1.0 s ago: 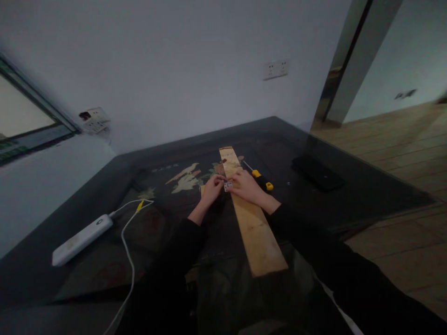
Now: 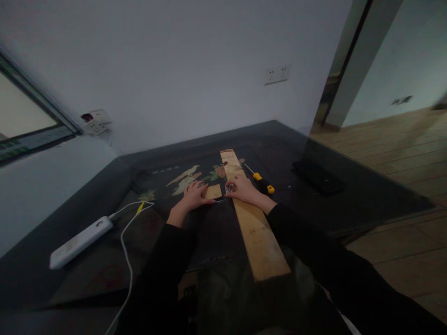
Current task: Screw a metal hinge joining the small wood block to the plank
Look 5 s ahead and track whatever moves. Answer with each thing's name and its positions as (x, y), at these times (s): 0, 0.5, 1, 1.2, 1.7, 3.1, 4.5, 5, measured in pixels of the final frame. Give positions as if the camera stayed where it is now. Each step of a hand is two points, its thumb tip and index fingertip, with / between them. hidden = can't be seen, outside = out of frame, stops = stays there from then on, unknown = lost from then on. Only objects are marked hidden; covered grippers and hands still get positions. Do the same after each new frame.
small wood block: (212, 192) (216, 193) (218, 192) (218, 192) (219, 192) (226, 194) stops
left hand: (214, 202)/(209, 187) (218, 203)/(214, 189) (221, 200)/(219, 187) (220, 200)/(219, 187) (220, 199)/(218, 187) (195, 186)/(196, 186) (192, 195)/(188, 198) (205, 183)/(204, 180)

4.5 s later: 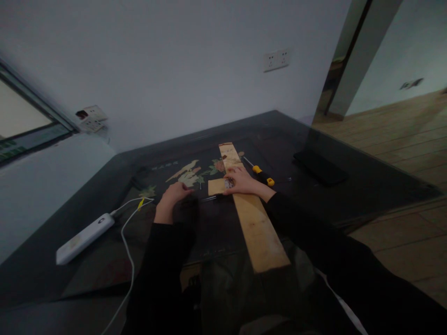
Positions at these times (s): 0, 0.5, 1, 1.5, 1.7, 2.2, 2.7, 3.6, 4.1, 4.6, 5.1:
small metal screw: hidden (201, 174) (225, 177) (226, 179) (226, 179) (226, 180) (227, 180) hidden hidden hidden hidden
left hand: (191, 190)/(187, 193) (203, 177)/(202, 175) (224, 176)/(224, 176) (224, 179)/(225, 178) (224, 179)/(225, 179) (223, 180)/(225, 179) (223, 180)/(225, 180) (218, 179)/(221, 179) (219, 182)/(221, 178) unknown
right hand: (222, 195)/(223, 179) (222, 195)/(224, 178) (222, 195)/(223, 178) (222, 195)/(224, 179) (222, 195)/(224, 179) (222, 195)/(224, 179) (222, 195)/(224, 179) (222, 195)/(224, 178) (223, 195)/(224, 178) (222, 194)/(223, 176) (262, 178)/(260, 166)

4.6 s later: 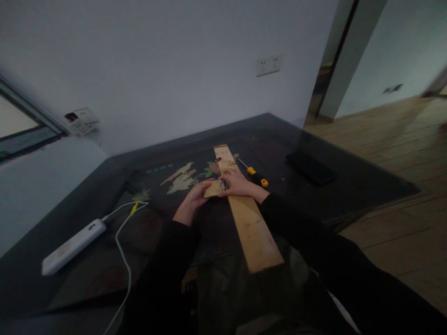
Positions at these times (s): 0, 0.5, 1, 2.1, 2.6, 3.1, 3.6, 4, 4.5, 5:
yellow and black screwdriver: (253, 174) (253, 173) (251, 171) (239, 150) (235, 153) (235, 153) (233, 151) (223, 151) (214, 150) (210, 152)
right hand: (217, 196)/(218, 179) (257, 179)/(255, 168) (255, 179)/(250, 170) (241, 138)/(249, 132) (235, 141)/(243, 137) (235, 142)/(243, 138) (231, 143)/(238, 135) (219, 146)/(221, 133) (212, 145)/(208, 131) (205, 149)/(204, 139)

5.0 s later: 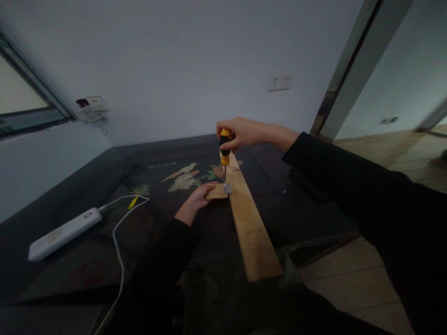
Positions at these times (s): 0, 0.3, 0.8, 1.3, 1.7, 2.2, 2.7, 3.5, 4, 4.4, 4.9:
right hand: (220, 151)/(220, 142) (218, 147)/(218, 141) (220, 148)/(218, 140) (221, 151)/(220, 144) (219, 147)/(223, 142) (218, 150)/(221, 147) (219, 146)/(223, 144) (217, 142)/(223, 138) (220, 141)/(227, 137) (228, 154)/(224, 147) (221, 148)/(223, 140)

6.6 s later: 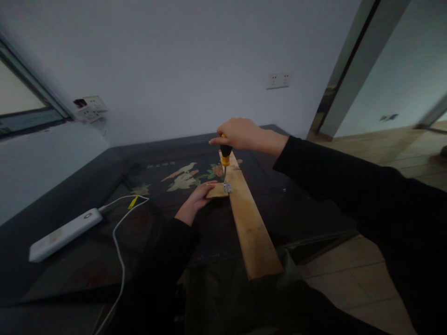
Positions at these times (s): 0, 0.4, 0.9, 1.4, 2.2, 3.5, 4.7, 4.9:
yellow and black screwdriver: (225, 157) (225, 157) (222, 158) (220, 158) (221, 158) (217, 159) stops
right hand: (211, 143)/(220, 141) (216, 151)/(217, 144) (219, 153)/(211, 148) (213, 154)/(205, 146) (211, 151)/(210, 145) (206, 150)/(205, 144) (206, 146)/(201, 144) (199, 145)/(206, 140)

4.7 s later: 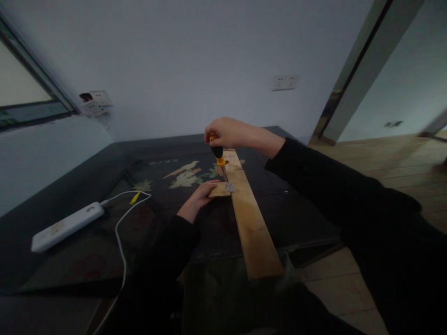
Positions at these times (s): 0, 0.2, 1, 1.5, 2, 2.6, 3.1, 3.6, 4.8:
right hand: (211, 145)/(207, 142) (205, 143)/(211, 139) (209, 151)/(208, 142) (206, 149)/(211, 143) (206, 145)/(214, 141) (209, 143)/(212, 139) (217, 152)/(208, 145) (214, 152)/(210, 145) (213, 154)/(211, 149)

